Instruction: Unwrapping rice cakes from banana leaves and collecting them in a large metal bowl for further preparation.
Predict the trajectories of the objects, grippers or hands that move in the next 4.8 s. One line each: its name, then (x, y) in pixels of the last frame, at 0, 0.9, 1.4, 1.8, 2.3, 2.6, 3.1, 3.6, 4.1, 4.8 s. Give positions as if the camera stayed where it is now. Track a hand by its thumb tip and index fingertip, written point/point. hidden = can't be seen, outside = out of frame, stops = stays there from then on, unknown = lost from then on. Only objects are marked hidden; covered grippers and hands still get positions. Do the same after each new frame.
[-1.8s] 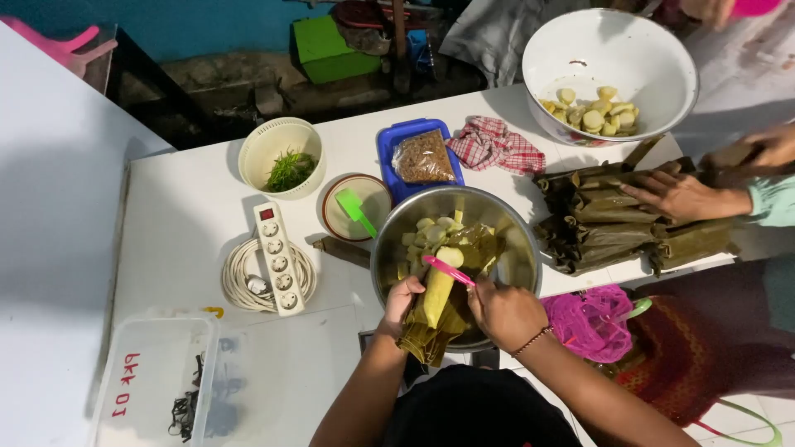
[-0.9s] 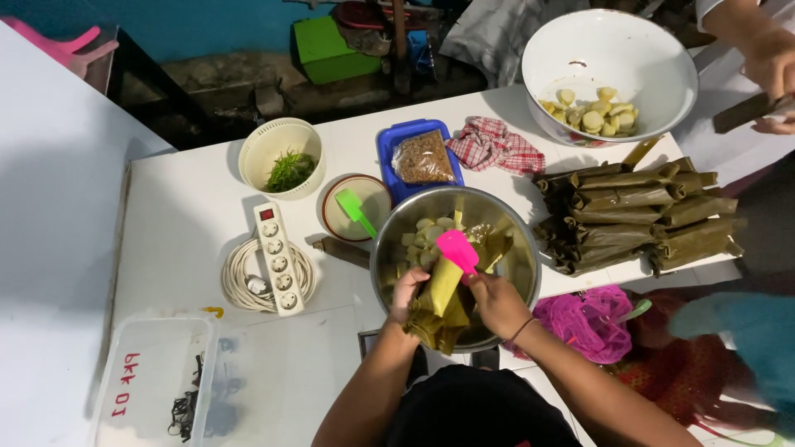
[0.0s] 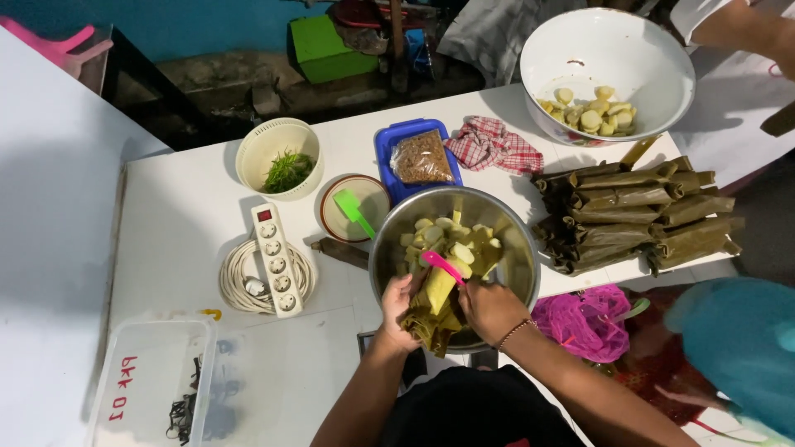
pink plastic spatula: (446, 268) (439, 270) (442, 268) (439, 270) (451, 257) (440, 274) (440, 265) (461, 249) (471, 269) (538, 242)
partly sliced rice cake: (439, 286) (439, 282) (429, 283) (441, 279) (433, 281) (431, 274) (438, 268) (431, 269) (443, 267) hidden
opened banana leaf wrapper: (431, 323) (436, 321) (425, 316) (433, 319) (421, 316) (426, 310) (433, 305) (433, 304) (438, 296) (418, 281)
left hand: (410, 275)/(436, 267) (404, 265)/(436, 262) (393, 266)/(428, 261) (395, 257)/(433, 255) (387, 260)/(435, 248) (383, 256)/(428, 241) (393, 247)/(437, 240) (423, 289)/(430, 264) (423, 289)/(430, 273) (408, 283)/(421, 227)
right hand: (457, 296)/(470, 306) (453, 299)/(469, 307) (454, 297)/(467, 304) (450, 303)/(463, 314) (461, 285)/(470, 274) (457, 308)/(467, 301) (455, 305)/(467, 305) (465, 277)/(470, 281) (476, 298)/(483, 304) (537, 268)/(534, 280)

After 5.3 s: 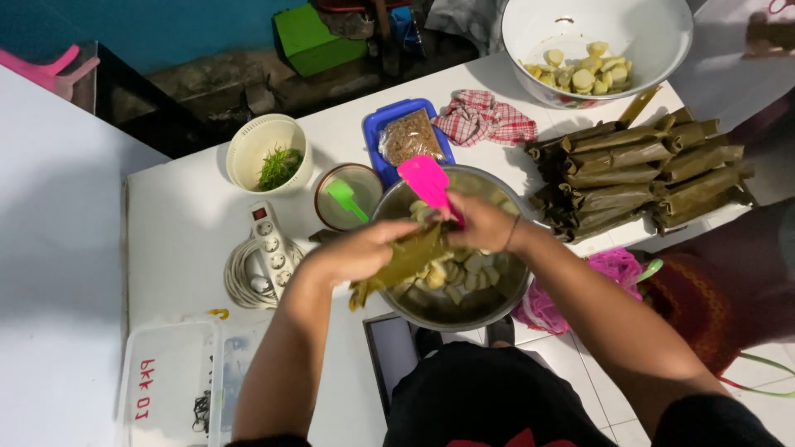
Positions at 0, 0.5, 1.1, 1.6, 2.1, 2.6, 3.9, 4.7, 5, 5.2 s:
pink plastic spatula: (429, 185) (490, 163) (681, 163) (682, 269) (669, 271) (582, 140) (492, 197) (501, 188) (482, 189) (474, 159)
opened banana leaf wrapper: (404, 261) (456, 210) (591, 219) (633, 275) (655, 253) hidden hidden hidden hidden hidden
whole rice cake roll: hidden hidden hidden hidden hidden (633, 147) (436, 257) (437, 261) (430, 261) (429, 253)
outer banana leaf wrapper: hidden hidden hidden hidden hidden (633, 147) (439, 254) (439, 258) (431, 258) (430, 250)
left hand: (388, 264)/(421, 229) (451, 234)/(429, 188) (424, 234)/(421, 196) (357, 268)/(356, 255) (362, 279)/(362, 263) (317, 310)/(314, 293) (455, 269)/(454, 265) (434, 241)/(437, 228) (425, 226)/(428, 232) (421, 206)/(427, 219)
right hand: (442, 248)/(445, 223) (460, 191)/(464, 192) (603, 235)/(639, 212) (631, 289)/(655, 289) (634, 287)/(652, 292) (620, 150)/(618, 142) (457, 251)/(489, 239) (439, 246)/(477, 232) (430, 237)/(464, 228) (428, 225)/(458, 212)

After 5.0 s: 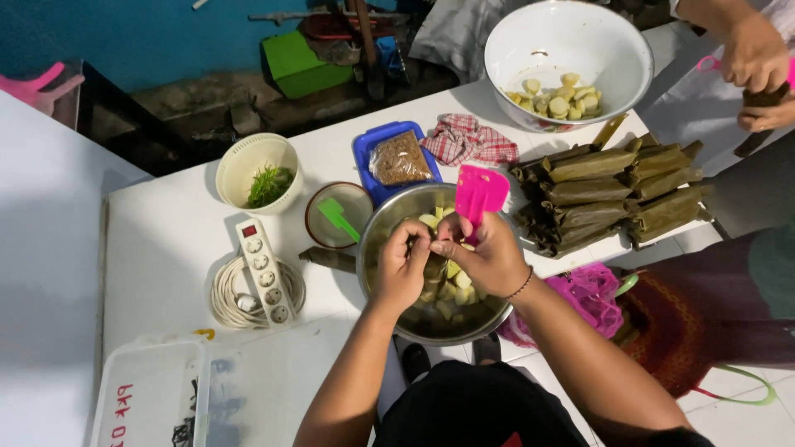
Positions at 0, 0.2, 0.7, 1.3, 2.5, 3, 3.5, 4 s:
pink plastic spatula: (479, 199) (471, 170) (498, 124) (538, 92) (492, 191) (511, 228) (495, 211) (452, 212)
whole rice cake roll: (431, 267) (430, 259) (417, 237) (415, 247) (402, 214) (407, 233) (427, 251) (431, 275)
outer banana leaf wrapper: (432, 264) (432, 257) (418, 234) (416, 245) (402, 214) (407, 233) (427, 251) (431, 275)
left hand: (425, 234)/(428, 239) (423, 215)/(428, 227) (416, 178)/(420, 191) (421, 203)/(414, 206) (390, 195)/(408, 201) (366, 209)/(409, 216) (403, 224)/(432, 223) (428, 253)/(437, 251)
right hand: (430, 245)/(463, 235) (429, 233)/(458, 219) (435, 204)/(472, 191) (467, 157)/(493, 159) (452, 254)/(479, 244) (461, 283)/(499, 270) (466, 239)/(479, 253) (440, 233)/(444, 216)

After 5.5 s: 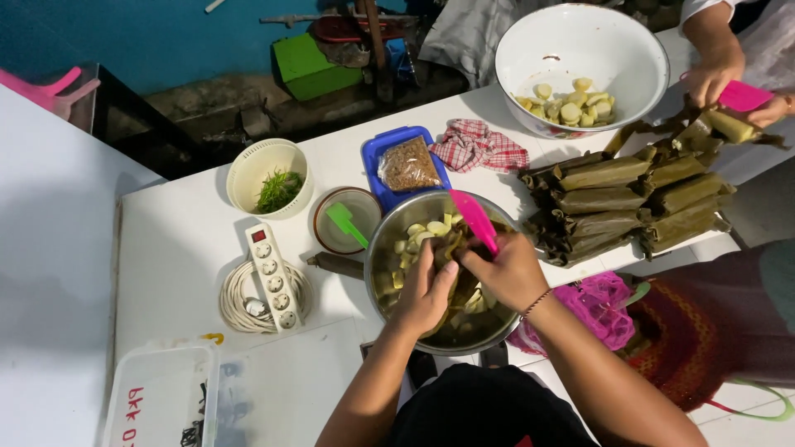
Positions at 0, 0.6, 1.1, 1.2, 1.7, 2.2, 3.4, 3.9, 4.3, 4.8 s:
pink plastic spatula: (475, 220) (505, 211) (554, 222) (563, 228) (765, 295) (693, 289) (629, 298) (508, 238) (497, 198) (525, 210)
whole rice cake roll: (447, 267) (449, 264) (405, 249) (399, 245) (362, 247) (366, 267) (429, 276) (462, 288) (455, 298) (442, 288)
outer banana leaf wrapper: (458, 268) (466, 258) (463, 268) (466, 261) (592, 299) (656, 300) (651, 310) hidden hidden hidden
inner banana leaf wrapper: hidden hidden (377, 215) (364, 212) (356, 259) (359, 273) (413, 272) (455, 264) (460, 256) (471, 282)
left hand: (456, 261)/(441, 232) (451, 238)/(444, 229) (376, 233)/(406, 227) (362, 230)/(390, 221) (323, 237)/(333, 231) (330, 246)/(346, 244) (385, 240)/(414, 240) (435, 233)/(444, 240) (431, 236)/(443, 234) (395, 252)/(463, 251)
right hand: (464, 259)/(468, 257) (478, 249)/(481, 264) (495, 251)/(505, 261) (502, 255)/(513, 267) (667, 286)/(674, 280) (682, 298)/(683, 292) (594, 306)/(598, 301) (478, 270)/(478, 257) (470, 237)/(478, 262) (490, 243)/(505, 257)

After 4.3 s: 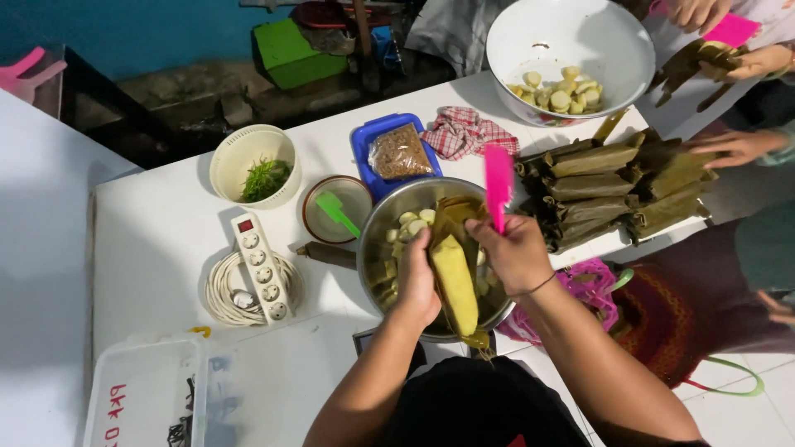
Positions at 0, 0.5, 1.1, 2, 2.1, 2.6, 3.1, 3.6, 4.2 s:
pink plastic spatula: (498, 184) (524, 196) (492, 225) (462, 275) (461, 275) (455, 276) (445, 276) (451, 250) (441, 264)
whole rice cake roll: (455, 284) (443, 275) (434, 303) (420, 303) (422, 305) (426, 314) (429, 316) (416, 303) (419, 305)
inner banana leaf wrapper: (460, 242) (471, 268) (467, 305) (439, 317) (440, 319) (445, 322) (442, 331) (435, 313) (434, 320)
left hand: (431, 222)/(442, 221) (395, 238)/(465, 237) (383, 270)/(450, 274) (374, 279)/(432, 277) (371, 287)/(426, 278) (381, 297)/(424, 284) (386, 303)/(424, 285) (371, 292)/(414, 276) (381, 296)/(408, 283)
right hand: (469, 223)/(479, 248) (488, 229)/(503, 244) (485, 274)/(481, 259) (483, 301)/(491, 297) (482, 299)/(492, 299) (473, 303)/(480, 294) (466, 304)/(472, 296) (469, 278)/(472, 272) (463, 290)/(466, 282)

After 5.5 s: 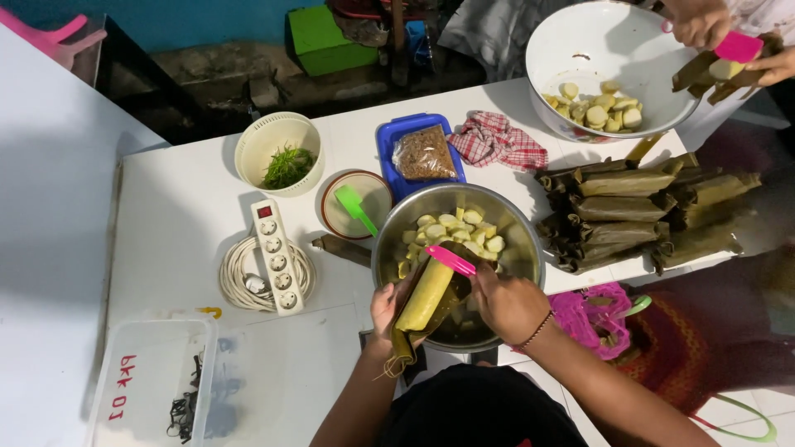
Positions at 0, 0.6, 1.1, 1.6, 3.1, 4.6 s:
pink plastic spatula: (453, 261) (446, 270) (465, 244) (467, 266) (454, 274) (465, 260)
left hand: (390, 286)/(421, 266) (408, 301)/(430, 271) (400, 284)/(431, 266) (404, 281)/(426, 271) (426, 300)/(439, 274) (400, 281)/(409, 271)
right hand: (475, 293)/(479, 274) (463, 299)/(472, 294) (483, 279)/(476, 284) (484, 295)/(488, 283) (479, 303)/(486, 294) (489, 289)/(488, 275)

